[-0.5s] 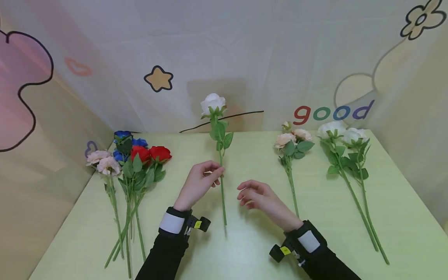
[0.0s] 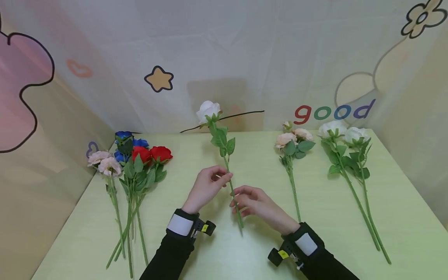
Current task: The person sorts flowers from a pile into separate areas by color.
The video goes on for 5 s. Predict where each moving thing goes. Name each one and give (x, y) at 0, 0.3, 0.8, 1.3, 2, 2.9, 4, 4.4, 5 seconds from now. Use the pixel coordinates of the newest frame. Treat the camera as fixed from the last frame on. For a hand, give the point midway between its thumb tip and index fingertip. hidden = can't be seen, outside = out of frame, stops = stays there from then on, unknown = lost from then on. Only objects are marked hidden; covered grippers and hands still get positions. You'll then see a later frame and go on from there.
white rose: (226, 161) (229, 163) (232, 166) (234, 167) (269, 165) (370, 157) (361, 174) stops
left hand: (235, 173) (237, 174) (238, 176) (234, 171) (230, 177) (227, 182) (228, 184) (227, 184) (224, 185)
right hand: (237, 192) (235, 194) (235, 197) (238, 196) (271, 194) (359, 189) (360, 187) (353, 190) (357, 189)

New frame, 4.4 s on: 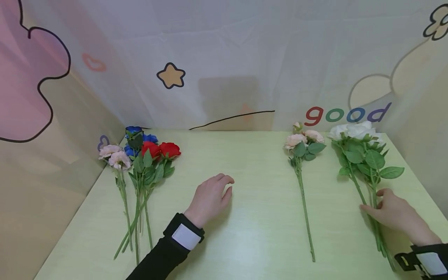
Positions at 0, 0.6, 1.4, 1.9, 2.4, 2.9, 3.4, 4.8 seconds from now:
blue rose with dark leaves: (135, 143) (135, 143) (135, 143) (135, 143) (135, 143) (135, 143) (135, 143) (176, 159)
left hand: (235, 183) (231, 184) (214, 182) (185, 184) (158, 191) (152, 194) (147, 193) (185, 184)
right hand: (364, 195) (369, 194) (324, 173) (277, 164) (236, 166) (228, 173) (225, 175) (240, 177)

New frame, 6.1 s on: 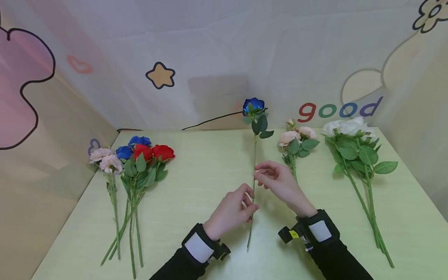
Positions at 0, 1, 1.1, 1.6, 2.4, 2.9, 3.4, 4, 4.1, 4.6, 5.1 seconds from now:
blue rose with dark leaves: (255, 159) (252, 170) (253, 172) (257, 176) stops
left hand: (258, 199) (243, 187) (241, 185) (238, 185) (238, 186) (237, 186) (236, 185) (233, 181) (228, 180) (197, 184) (156, 190)
right hand: (256, 170) (254, 176) (254, 177) (259, 181) (259, 184) (262, 181) (265, 172) (258, 167) (258, 165) (242, 163) (214, 173)

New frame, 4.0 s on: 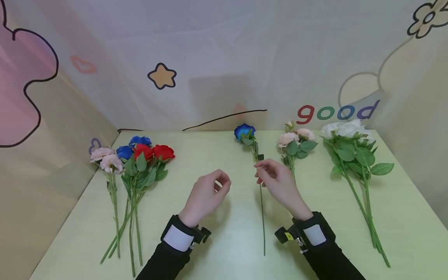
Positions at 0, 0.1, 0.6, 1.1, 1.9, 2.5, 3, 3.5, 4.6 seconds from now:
red rose: (137, 179) (137, 179) (137, 179) (137, 179) (137, 179) (138, 179) (142, 177) (182, 167) (222, 161)
left hand: (233, 181) (228, 179) (197, 183) (157, 190) (144, 203) (141, 204) (150, 193) (189, 178) (229, 169)
right hand: (257, 167) (258, 165) (242, 163) (214, 172) (198, 186) (198, 189) (208, 184) (228, 180) (231, 199)

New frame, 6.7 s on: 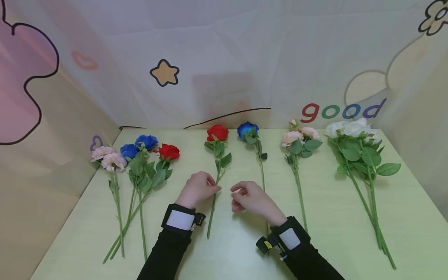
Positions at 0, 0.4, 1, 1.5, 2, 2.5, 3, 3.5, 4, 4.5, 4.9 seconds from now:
left hand: (222, 185) (220, 188) (215, 185) (214, 186) (215, 186) (215, 186) (214, 187) (214, 185) (197, 185) (155, 196) (147, 204)
right hand: (233, 190) (236, 187) (240, 184) (241, 181) (244, 180) (244, 178) (242, 177) (243, 175) (230, 172) (211, 171) (204, 179)

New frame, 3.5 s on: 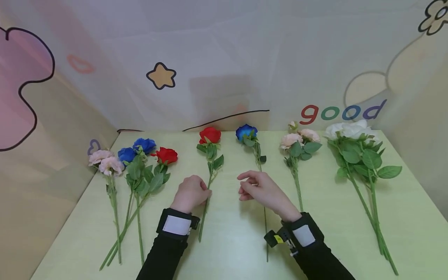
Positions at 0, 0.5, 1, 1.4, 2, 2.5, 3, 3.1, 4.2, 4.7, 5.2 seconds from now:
blue rose with light leaves: (138, 172) (138, 172) (138, 172) (138, 172) (138, 172) (136, 174) (147, 171) (154, 170) (164, 162) (203, 154) (223, 148)
small blue rose: (127, 155) (127, 155) (127, 155) (127, 155) (127, 155) (127, 155) (137, 142) (146, 138) (143, 142) stops
left hand: (213, 189) (195, 189) (153, 200) (144, 208) (146, 209) (145, 204) (159, 196) (166, 193) (178, 181) (215, 170) (235, 169)
right hand: (242, 178) (228, 176) (209, 175) (202, 183) (202, 186) (206, 186) (220, 182) (223, 181) (226, 182) (237, 187) (239, 195)

